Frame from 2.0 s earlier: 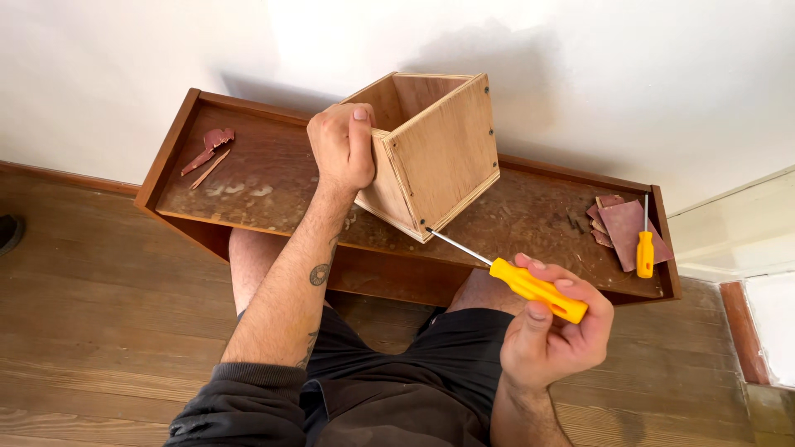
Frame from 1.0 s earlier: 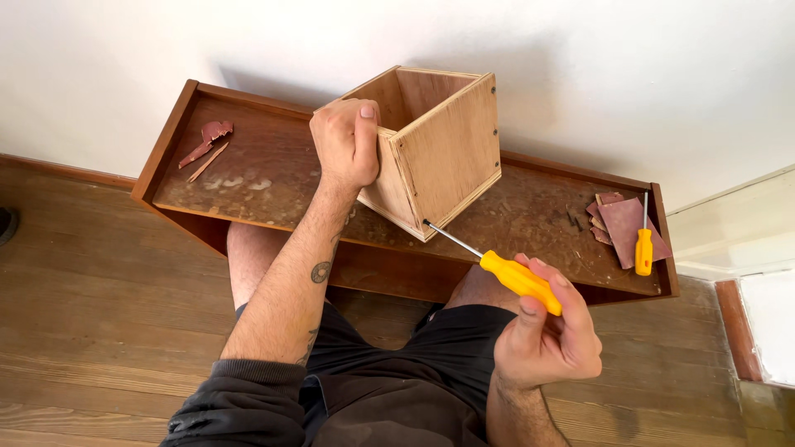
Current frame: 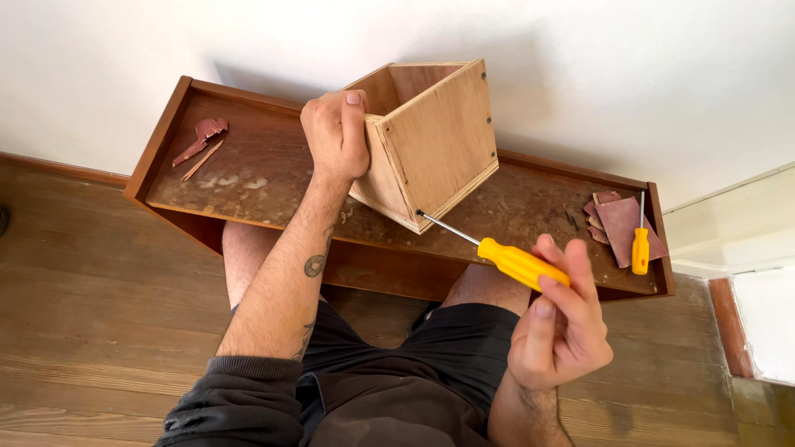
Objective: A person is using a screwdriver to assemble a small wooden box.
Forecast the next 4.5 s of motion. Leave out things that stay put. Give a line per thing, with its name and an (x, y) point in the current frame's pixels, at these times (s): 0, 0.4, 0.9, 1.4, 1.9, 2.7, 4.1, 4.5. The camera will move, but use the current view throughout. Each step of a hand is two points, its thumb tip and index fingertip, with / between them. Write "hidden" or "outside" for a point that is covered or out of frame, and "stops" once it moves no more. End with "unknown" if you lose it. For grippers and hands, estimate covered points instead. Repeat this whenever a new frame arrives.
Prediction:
left hand: (350, 93)/(344, 131) (357, 97)/(355, 134) (360, 101)/(354, 135) stops
right hand: (545, 291)/(541, 282) (531, 303)/(556, 292) (545, 311)/(545, 285) (550, 316)/(562, 279) (549, 311)/(562, 278) (549, 295)/(577, 283) (537, 295)/(567, 287) (551, 292)/(582, 263)

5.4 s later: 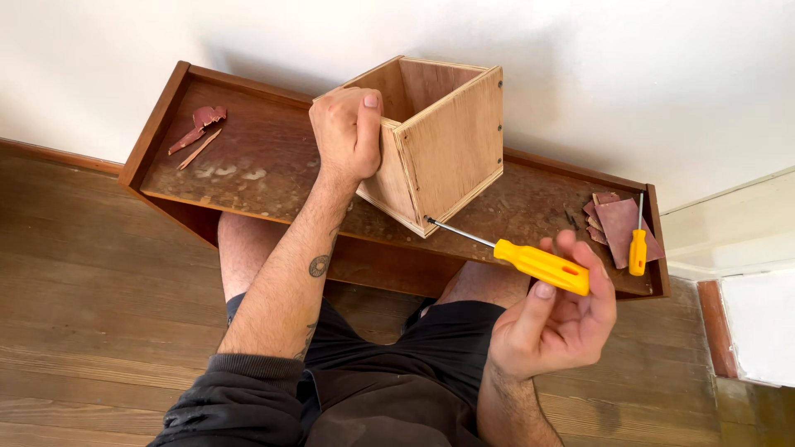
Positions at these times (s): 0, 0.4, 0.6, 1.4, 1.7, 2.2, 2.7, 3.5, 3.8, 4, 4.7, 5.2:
yellow-handled screwdriver: (520, 257) (522, 259) (522, 261) (514, 263) (518, 262) (514, 267) (517, 267) (516, 269) (519, 264) (518, 273) (526, 261) (521, 277)
right hand: (554, 282)/(598, 271) (547, 284)/(591, 271) (554, 287)/(608, 261) (542, 288)/(589, 269) (556, 300)/(589, 280) (552, 308)/(581, 305) (548, 296)/(590, 268) (550, 302)/(577, 295) (553, 297)/(590, 292) (547, 306)/(587, 312) (564, 279)/(609, 272) (537, 286)/(529, 261)

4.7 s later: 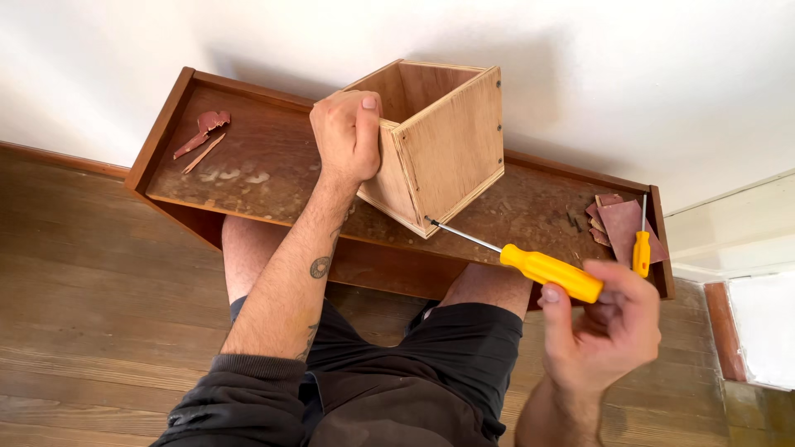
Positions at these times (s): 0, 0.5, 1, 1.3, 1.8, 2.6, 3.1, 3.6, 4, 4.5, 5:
yellow-handled screwdriver: (528, 263) (522, 280) (514, 275) (519, 273) (518, 288) (525, 276) (520, 286) (521, 286) (521, 287) (521, 287) (533, 278)
right hand: (565, 282)/(610, 275) (538, 288)/(530, 264) (501, 298)/(508, 262) (534, 284)/(537, 253) (548, 297)/(573, 285) (556, 305)/(595, 300) (551, 328)/(585, 323) (554, 330)/(586, 324) (555, 344)/(590, 316) (552, 329)/(588, 325) (551, 300)/(592, 324)

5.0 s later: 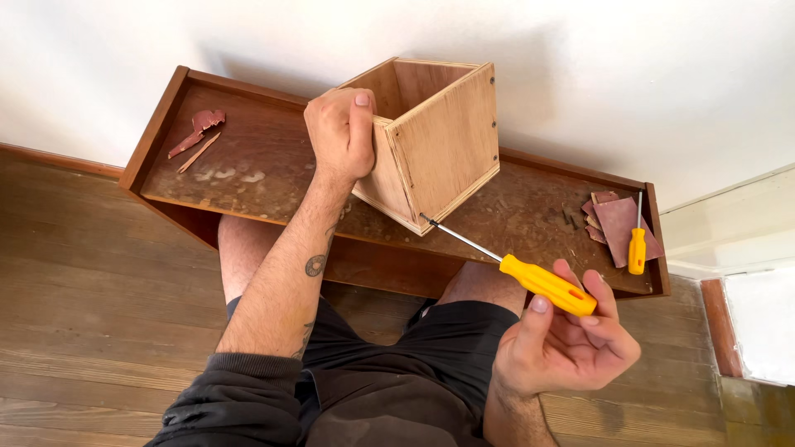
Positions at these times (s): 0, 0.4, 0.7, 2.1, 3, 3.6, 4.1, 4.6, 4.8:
small plywood box: (420, 142) (419, 141) (420, 142) (423, 143) (423, 141) (417, 145) (391, 160) (386, 169) (397, 159)
yellow-handled screwdriver: (527, 276) (559, 292) (534, 300) (571, 254) (621, 242) (522, 324) (503, 280) (442, 256) (433, 260)
left hand: (359, 93)/(355, 129) (359, 93)/(355, 129) (358, 93)/(352, 128) (359, 94)/(367, 132) (357, 94)/(355, 130) (357, 90)/(351, 128) (326, 79)/(325, 126) (342, 54)/(379, 73) (393, 72)/(355, 142)
right hand: (545, 297)/(585, 321) (577, 312)/(621, 343) (576, 283)/(574, 276) (539, 243)/(542, 239) (600, 233)/(601, 239) (513, 312)/(520, 283) (459, 278)/(481, 234) (419, 240)/(440, 204) (407, 241)/(438, 211)

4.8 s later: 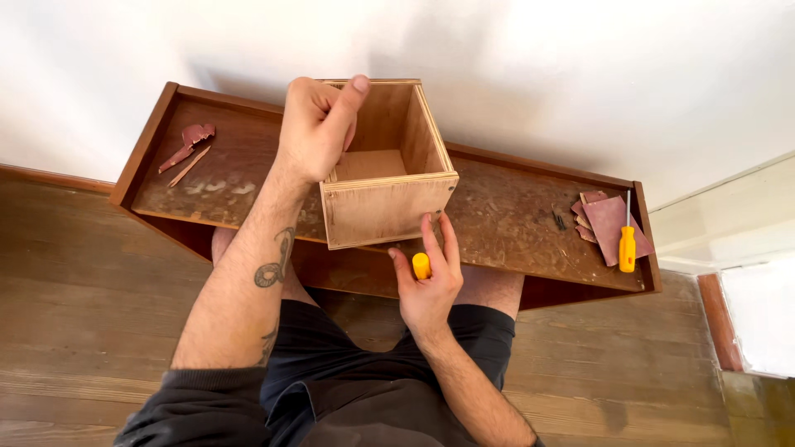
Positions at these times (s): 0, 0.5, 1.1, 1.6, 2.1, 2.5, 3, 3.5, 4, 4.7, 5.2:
small plywood box: (380, 168) (396, 181) (394, 152) (394, 162) (397, 167) stops
yellow-handled screwdriver: (421, 266) (446, 263) (451, 235) (525, 258) (534, 264) (536, 264) (510, 272) (524, 244) (489, 269) (530, 246) (539, 244)
left hand: (371, 84)/(337, 153) (302, 3)/(320, 94) (419, 97)/(359, 113) (428, 116)/(360, 126) (427, 119)/(353, 129) (422, 118)/(349, 128) (422, 114)/(349, 125) (426, 118)/(371, 116) (422, 124)/(355, 128) stops
right hand: (395, 248)/(424, 218) (397, 256)/(438, 211) (400, 232)/(440, 176) (512, 254)/(530, 229) (547, 289)/(570, 264) (548, 287)/(568, 266) (490, 291)/(519, 272) (522, 261)/(547, 243) (498, 267)/(495, 263) (558, 284)/(549, 251) (574, 277)/(565, 248)

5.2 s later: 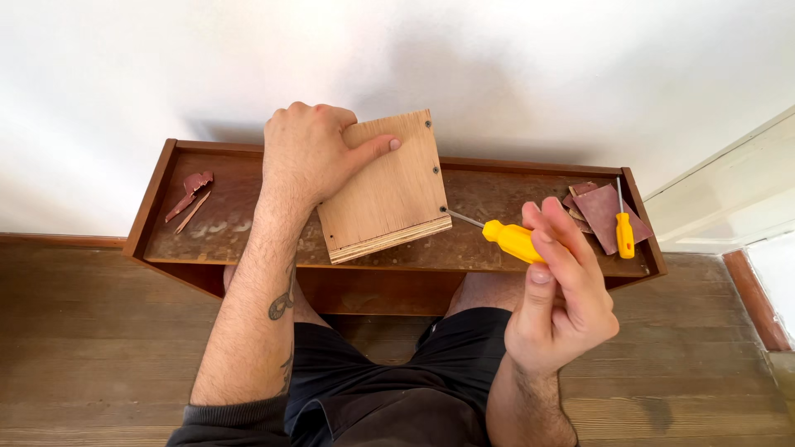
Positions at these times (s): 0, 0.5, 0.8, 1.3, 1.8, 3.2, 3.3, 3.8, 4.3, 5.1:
yellow-handled screwdriver: (507, 237) (503, 234) (509, 228) (511, 220) (505, 226) (501, 220) (506, 226) (513, 217) (500, 220) (526, 206)
left hand: (396, 141)/(332, 156) (397, 139)/(336, 156) (396, 139)/(335, 156) (397, 135)/(333, 153) (394, 136)/(335, 153) (396, 135)/(337, 153) (396, 135)/(336, 152) (396, 134)/(335, 153) (396, 133)/(335, 152) (392, 127)/(344, 131)
right hand: (543, 264)/(532, 238) (530, 255)/(531, 227) (537, 247)/(552, 224) (544, 232)/(571, 212) (518, 240)/(554, 217) (528, 241)/(529, 219) (499, 246)/(535, 224) (551, 236)/(539, 207) (533, 241)/(526, 220) (540, 219)/(544, 239)

